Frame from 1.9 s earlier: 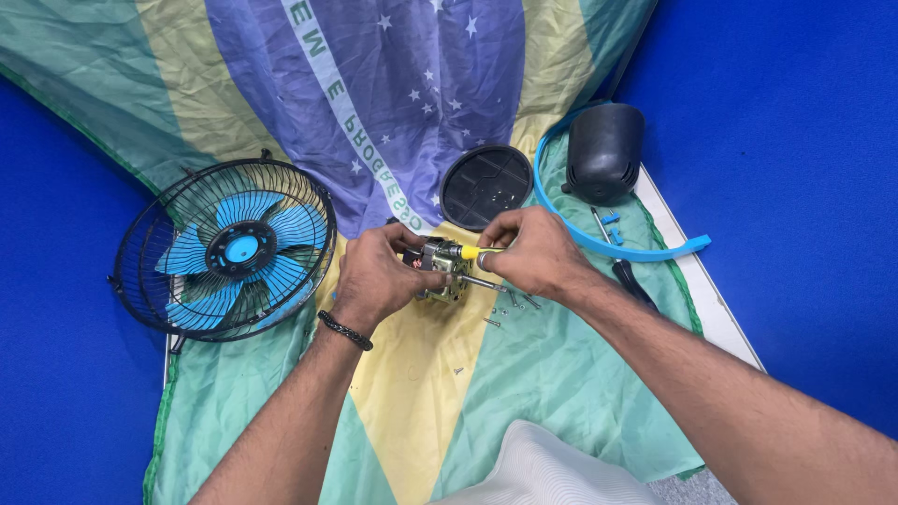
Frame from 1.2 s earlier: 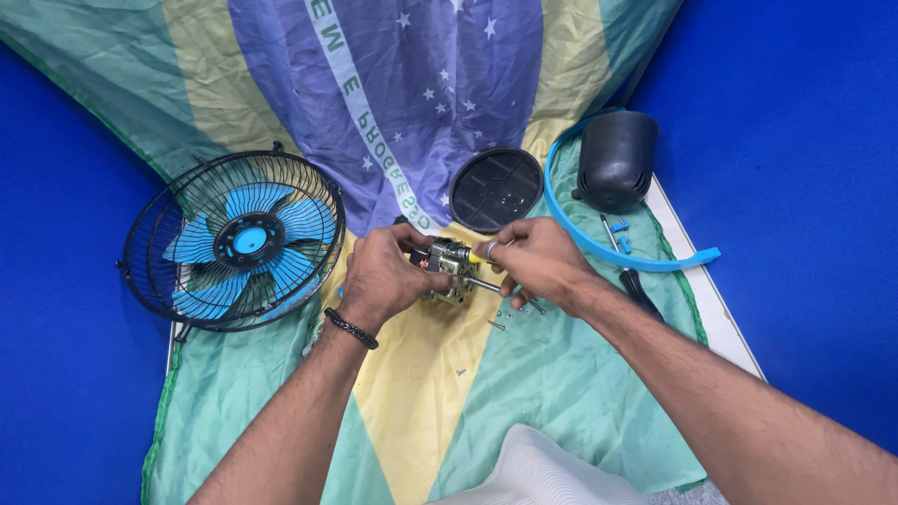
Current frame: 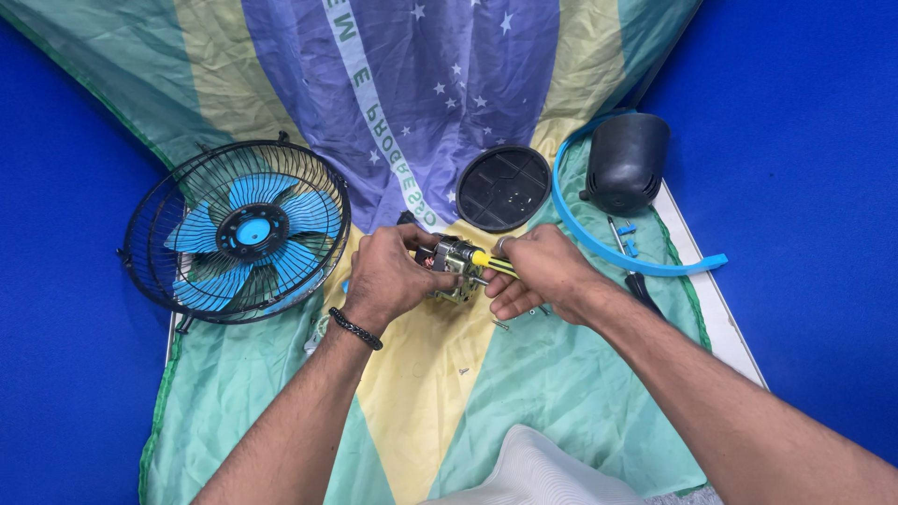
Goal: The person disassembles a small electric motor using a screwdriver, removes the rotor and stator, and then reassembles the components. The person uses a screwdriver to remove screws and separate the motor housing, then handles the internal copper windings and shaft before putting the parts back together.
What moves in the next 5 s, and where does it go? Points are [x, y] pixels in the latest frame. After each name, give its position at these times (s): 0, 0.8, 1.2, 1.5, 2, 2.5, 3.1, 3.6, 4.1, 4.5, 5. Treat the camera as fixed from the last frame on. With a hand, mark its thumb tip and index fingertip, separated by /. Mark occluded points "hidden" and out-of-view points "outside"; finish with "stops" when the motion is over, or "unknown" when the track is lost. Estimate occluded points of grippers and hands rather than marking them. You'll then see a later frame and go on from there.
copper-wound stator with rotor shaft: [442, 264] [444, 266] [443, 267] [443, 268] [444, 268] [443, 266] [443, 267] [446, 264] [454, 274] stops
silver rear motor cover: [425, 258] [426, 260] [425, 261] [425, 262] [426, 262] [426, 261] [426, 261] [428, 259] [438, 267] stops
left hand: [454, 285]/[433, 248] [457, 288]/[434, 249] [456, 287]/[434, 249] [455, 287]/[434, 250] [455, 287]/[435, 248] [455, 288]/[435, 250] [458, 289]/[433, 248] [462, 285]/[437, 248] [447, 262]/[451, 243] stops
right hand: [500, 247]/[493, 275] [489, 262]/[491, 263] [486, 264]/[489, 272] [494, 256]/[493, 277] [498, 252]/[491, 280] [496, 252]/[485, 264] [498, 250]/[490, 270] [501, 264]/[498, 261] [475, 256]/[479, 240] [475, 256]/[491, 251] [480, 259]/[490, 252]

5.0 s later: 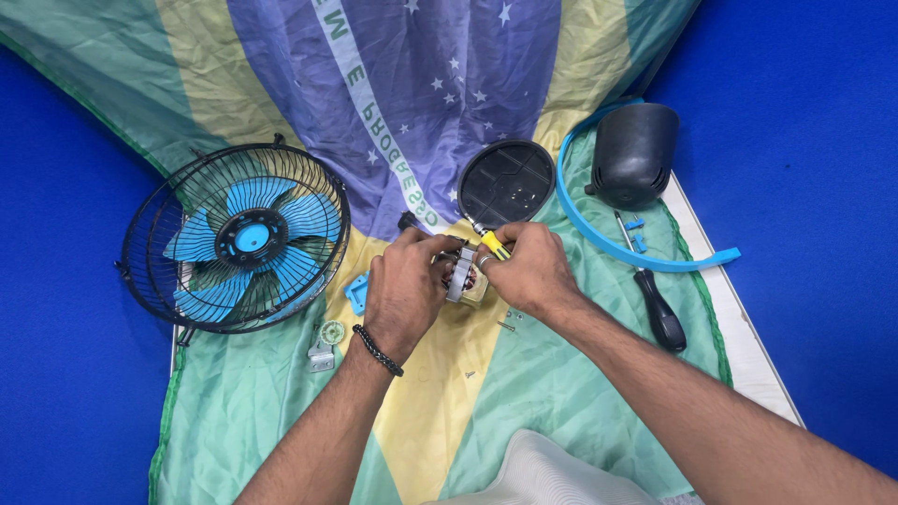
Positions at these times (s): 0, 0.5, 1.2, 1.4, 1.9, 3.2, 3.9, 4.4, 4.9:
yellow and black screwdriver: [500, 250] [520, 246] [537, 258] [533, 265] [529, 276] [521, 314] [528, 313] stops
brass-colored front motor cover: [473, 281] [482, 268] [483, 257] [478, 247] [478, 247] [467, 257] [447, 266] [411, 301] [402, 305]
copper-wound stator with rotor shaft: [459, 274] [465, 265] [464, 256] [460, 244] [460, 244] [447, 252] [428, 270] [398, 304] [394, 310]
silver rear motor cover: [443, 268] [449, 261] [448, 251] [443, 243] [443, 243] [432, 246] [413, 272] hidden hidden
left hand: [443, 264]/[456, 244] [448, 256]/[457, 236] [462, 243]/[454, 235] [495, 303]/[491, 291] [494, 322]/[490, 311] [482, 278]/[424, 249] [438, 280]/[425, 268] [360, 271]/[417, 268] [360, 269]/[407, 269]
right hand: [480, 257]/[491, 249] [504, 253]/[516, 249] [523, 274]/[533, 261] [524, 280]/[526, 258] [529, 297]/[524, 264] [529, 329]/[518, 308] [448, 313]/[455, 218] [423, 335]/[398, 254] [413, 349]/[390, 270]

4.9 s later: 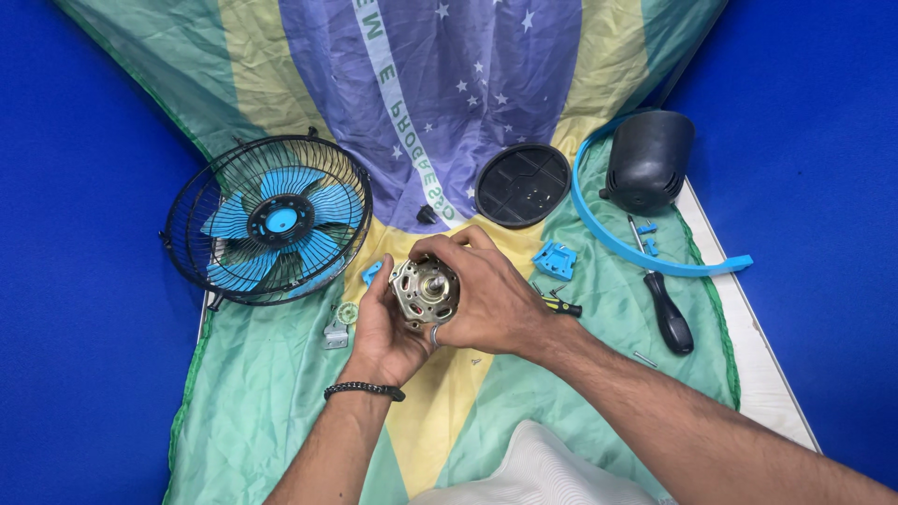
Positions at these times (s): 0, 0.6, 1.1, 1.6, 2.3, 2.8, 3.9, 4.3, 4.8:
brass-colored front motor cover: [427, 290] [420, 289] [423, 290] [423, 287] [439, 270] [443, 281] [432, 253] [483, 232] [484, 257]
copper-wound stator with rotor shaft: [417, 297] [408, 296] [406, 297] [411, 295] [420, 279] [429, 289] [423, 297] [421, 300] [416, 299]
silver rear motor cover: hidden hidden [396, 305] [402, 298] [410, 288] hidden hidden [422, 311] [416, 312]
left hand: [387, 258]/[430, 260] [386, 244]/[425, 254] [397, 249]/[431, 258] [401, 247]/[435, 253] [407, 239]/[444, 250] [417, 244]/[453, 252] [393, 237]/[445, 250] [398, 262]/[435, 276] [390, 261]/[429, 273]
right hand: [435, 331]/[418, 256] [418, 337]/[417, 255] [419, 337]/[417, 256] [419, 333]/[406, 252] [429, 319]/[434, 226] [451, 325]/[440, 231] [426, 310]/[426, 205] [458, 242]/[502, 197] [494, 238]/[478, 246]

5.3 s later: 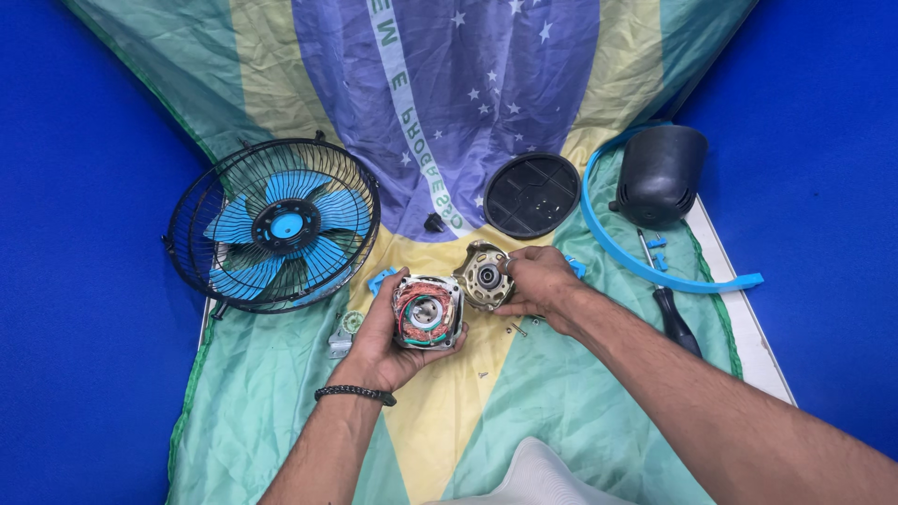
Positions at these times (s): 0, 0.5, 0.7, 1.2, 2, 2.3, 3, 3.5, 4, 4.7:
brass-colored front motor cover: [487, 275] [487, 272] [492, 274] [502, 260] stops
right hand: [504, 263]/[499, 267] [507, 272]/[514, 269] [508, 267]/[528, 239] [443, 283]/[448, 278] [441, 291]/[439, 277] [437, 293]/[438, 279] [438, 298]/[441, 284] [442, 310]/[444, 284] [466, 315]/[451, 283] [480, 291]/[446, 272]

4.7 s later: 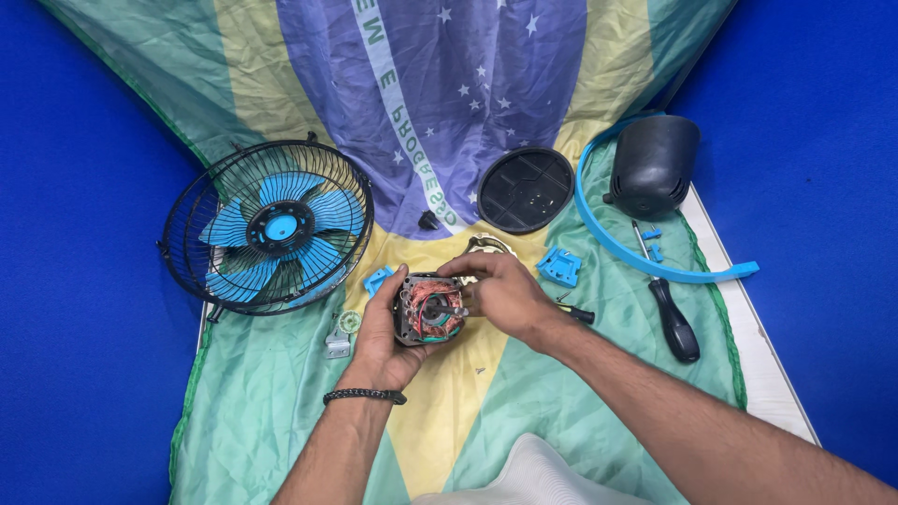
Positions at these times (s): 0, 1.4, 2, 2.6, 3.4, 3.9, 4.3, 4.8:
copper-wound stator with rotor shaft: [434, 309] [455, 308] [455, 310] [452, 299] [458, 299] [459, 300] [444, 311] [414, 282]
silver rear motor cover: [408, 314] [427, 304] [426, 307] [418, 299] [391, 297] [359, 316] [349, 318] [349, 323]
left hand: [400, 267]/[436, 278] [420, 277]/[432, 278] [413, 281]/[428, 287] [400, 272]/[413, 272] [364, 271]/[390, 271] [325, 291]/[357, 283] [310, 298]/[347, 284] [310, 303]/[356, 293]
right hand: [471, 289]/[435, 270] [444, 329]/[468, 271] [455, 334]/[465, 270] [445, 331]/[462, 265] [453, 332]/[470, 258] [460, 295]/[471, 270] [429, 320]/[448, 281] [402, 298]/[406, 258]

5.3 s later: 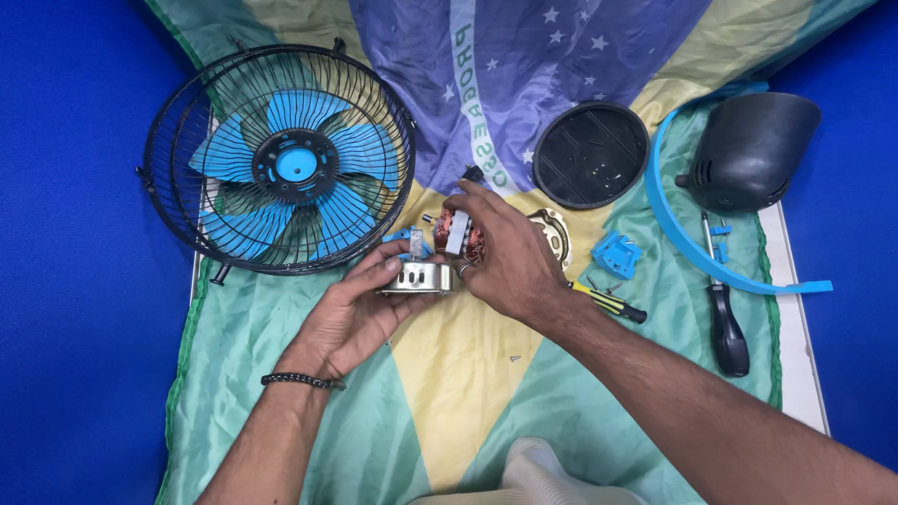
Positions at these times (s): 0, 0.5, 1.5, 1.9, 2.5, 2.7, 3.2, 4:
yellow and black screwdriver: [602, 299] [602, 299] [602, 299] [601, 296] [560, 328] [549, 339] [538, 332] [539, 327]
copper-wound stator with rotor shaft: [457, 234] [491, 233] stops
silver rear motor cover: [417, 278] [426, 298] [489, 311] [499, 312] [495, 312] stops
left hand: [392, 264]/[413, 248] [455, 320]/[427, 274] [503, 345]/[478, 278] [521, 342]/[488, 286] [495, 329]/[492, 283] [492, 327]/[495, 282] [493, 332]/[494, 281] [496, 333]/[495, 286]
right hand: [462, 266]/[453, 205] [541, 288]/[546, 250] [599, 321]/[607, 278] [604, 322]/[608, 288] [565, 346]/[566, 323] [554, 364]/[552, 337] [547, 356]/[552, 346] [545, 350]/[565, 351]

